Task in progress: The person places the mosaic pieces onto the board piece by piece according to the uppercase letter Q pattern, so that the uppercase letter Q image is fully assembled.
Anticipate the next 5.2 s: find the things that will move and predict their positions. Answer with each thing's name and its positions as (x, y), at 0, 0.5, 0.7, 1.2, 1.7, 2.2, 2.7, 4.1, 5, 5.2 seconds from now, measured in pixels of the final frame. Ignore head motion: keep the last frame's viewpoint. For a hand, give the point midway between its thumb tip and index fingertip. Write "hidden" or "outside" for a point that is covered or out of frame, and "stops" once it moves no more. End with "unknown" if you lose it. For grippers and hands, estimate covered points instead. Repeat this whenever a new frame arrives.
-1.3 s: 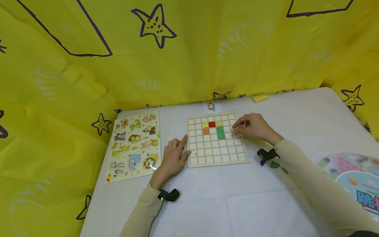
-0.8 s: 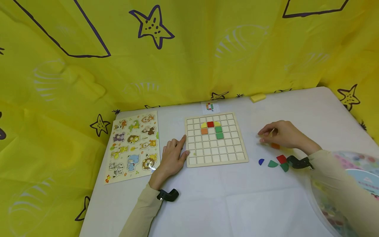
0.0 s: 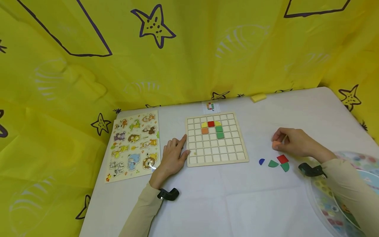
orange square tile: (276, 145) (267, 138) (258, 137) (235, 133) (218, 132) (209, 137) (206, 137) stops
right hand: (277, 145) (267, 140) (259, 138) (240, 134) (222, 133) (213, 137) (209, 138) (229, 136) (272, 159) (275, 165)

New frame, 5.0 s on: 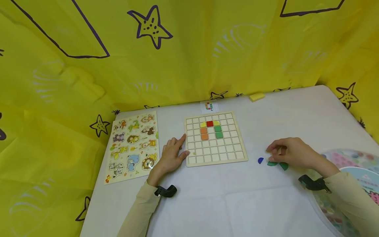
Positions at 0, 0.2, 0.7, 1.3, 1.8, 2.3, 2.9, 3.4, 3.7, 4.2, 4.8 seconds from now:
green quarter-circle tile: (272, 164) (272, 162) (271, 162) (269, 161) (260, 152) (237, 139) (212, 141) (207, 143) stops
right hand: (271, 157) (273, 163) (273, 164) (273, 164) (265, 152) (241, 142) (217, 143) (210, 145) stops

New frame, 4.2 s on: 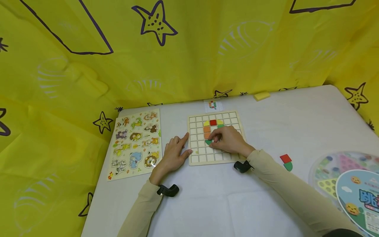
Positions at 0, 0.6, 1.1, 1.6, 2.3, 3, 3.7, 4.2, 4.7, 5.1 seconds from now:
red square tile: (285, 158) (285, 158) (285, 158) (285, 158) (285, 158) (284, 156) (271, 145) (252, 143) (235, 139) (223, 139)
right hand: (212, 144) (212, 143) (220, 144) (252, 147) (285, 155) (281, 158) (273, 149) (256, 145) (239, 140) (227, 140)

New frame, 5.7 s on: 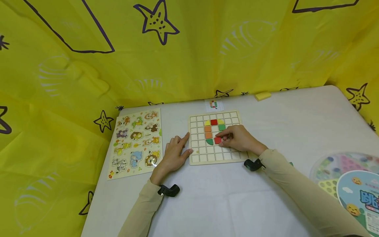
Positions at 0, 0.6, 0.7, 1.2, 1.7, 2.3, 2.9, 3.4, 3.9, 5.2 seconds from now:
green quarter-circle tile: (291, 164) (291, 164) (291, 164) (291, 164) (291, 164) (291, 164) (288, 164) (278, 157) (263, 145) (232, 138)
right hand: (221, 142) (222, 142) (222, 143) (222, 142) (240, 142) (272, 156) (288, 165) (280, 158) (266, 147) (236, 139)

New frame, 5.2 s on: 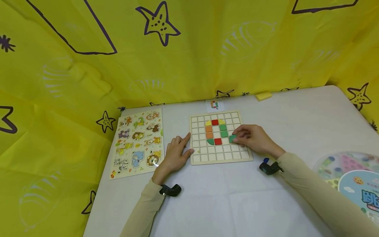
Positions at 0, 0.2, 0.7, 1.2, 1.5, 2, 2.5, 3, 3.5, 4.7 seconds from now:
green quarter-circle tile: (233, 138) (230, 139) (226, 140) stops
blue semicircle tile: (266, 160) (266, 160) (266, 160) (266, 160) (266, 160) (266, 160) (266, 160) (265, 162) (263, 160) (245, 142)
right hand: (237, 139) (234, 139) (230, 140) (230, 140) (233, 139) (254, 147) (269, 162) (271, 164) (267, 163) (249, 144)

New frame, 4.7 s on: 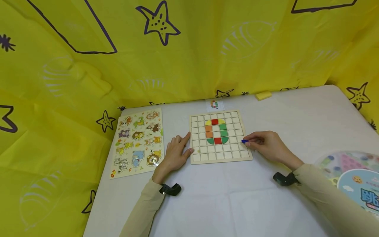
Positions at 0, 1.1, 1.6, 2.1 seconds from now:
blue semicircle tile: (245, 141) (227, 148) (225, 147) hidden
right hand: (248, 143) (232, 151) (232, 151) unknown

